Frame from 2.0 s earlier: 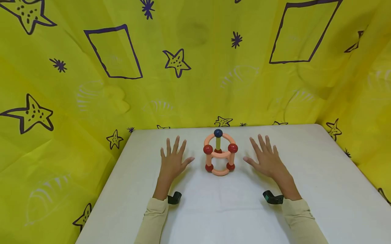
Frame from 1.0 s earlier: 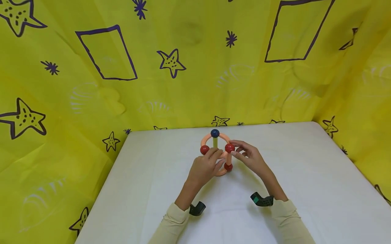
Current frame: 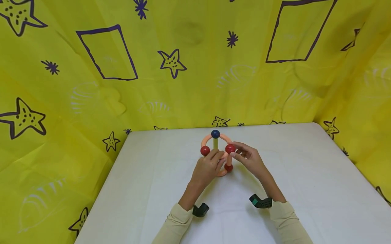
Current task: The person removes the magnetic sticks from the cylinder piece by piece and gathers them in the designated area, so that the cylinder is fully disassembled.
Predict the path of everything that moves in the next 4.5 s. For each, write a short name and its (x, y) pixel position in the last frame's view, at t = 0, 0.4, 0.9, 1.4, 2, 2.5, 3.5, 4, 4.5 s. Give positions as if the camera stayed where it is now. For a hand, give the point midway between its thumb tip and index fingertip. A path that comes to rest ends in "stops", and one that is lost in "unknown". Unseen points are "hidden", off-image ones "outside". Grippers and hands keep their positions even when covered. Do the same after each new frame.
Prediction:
curved peach magnetic stick: (222, 155) (222, 155) (222, 157) hidden hidden (213, 159) (217, 162) (223, 164) (227, 162)
red magnetic ball: (205, 150) (206, 151) (206, 150) (207, 151) (206, 151) (207, 151) (209, 154) (215, 158) (219, 159)
left hand: (228, 158) (228, 158) (229, 160) (227, 163) (224, 163) (213, 151) (215, 155) (219, 159) (222, 161)
right hand: (234, 149) (234, 149) (235, 149) (236, 148) (236, 150) (233, 162) (230, 166) (229, 162) (227, 159)

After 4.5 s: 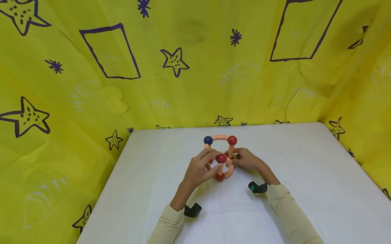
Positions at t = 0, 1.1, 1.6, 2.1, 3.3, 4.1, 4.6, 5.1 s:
curved peach magnetic stick: (229, 162) (230, 162) (230, 163) (236, 168) (237, 168) (251, 168) (262, 170) (264, 173)
right hand: (230, 159) (238, 156) (230, 162) (231, 163) (231, 161) (249, 159) (259, 161) (263, 167)

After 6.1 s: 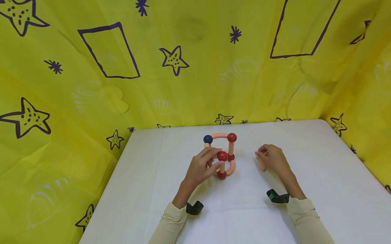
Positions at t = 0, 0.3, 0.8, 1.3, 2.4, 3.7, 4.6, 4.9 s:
right hand: (261, 154) (244, 158) (233, 157) (231, 156) (236, 147) (230, 153) stops

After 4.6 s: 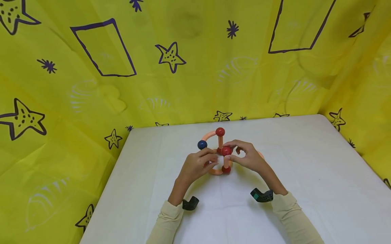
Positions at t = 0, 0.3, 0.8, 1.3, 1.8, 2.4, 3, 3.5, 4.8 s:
red magnetic ball: (227, 151) (226, 151) (226, 151) (226, 152) (225, 152) (226, 153) (225, 152) (226, 153) (234, 133)
left hand: (220, 161) (219, 161) (219, 160) (223, 163) (227, 161) (231, 159) stops
right hand: (228, 152) (228, 153) (228, 154) (230, 153) (231, 154) (229, 154) (228, 155) (228, 155) (236, 132)

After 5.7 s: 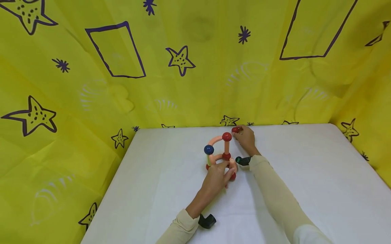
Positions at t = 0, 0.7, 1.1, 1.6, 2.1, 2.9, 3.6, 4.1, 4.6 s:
straight peach magnetic stick: (232, 165) (232, 165) (232, 165) (232, 166) (232, 166) (233, 166) (240, 167) stops
left hand: (237, 169) (236, 168) (236, 169) (236, 168) (236, 170) (237, 178) stops
right hand: (238, 130) (239, 131) (239, 131) (241, 130) (244, 143) (234, 166) (241, 170) (239, 173) (239, 173)

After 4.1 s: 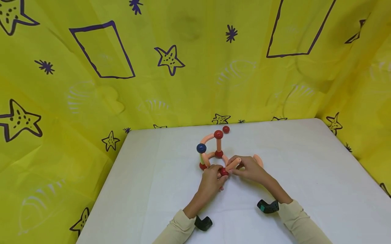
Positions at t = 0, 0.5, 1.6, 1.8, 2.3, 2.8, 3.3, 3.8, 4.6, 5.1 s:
straight peach magnetic stick: (233, 164) (234, 164) (234, 159) (234, 158) (253, 150) (286, 156) (289, 160) stops
right hand: (231, 170) (231, 170) (235, 163) (235, 160) (256, 149) (289, 155) (292, 160) (293, 160) (293, 160) (292, 153)

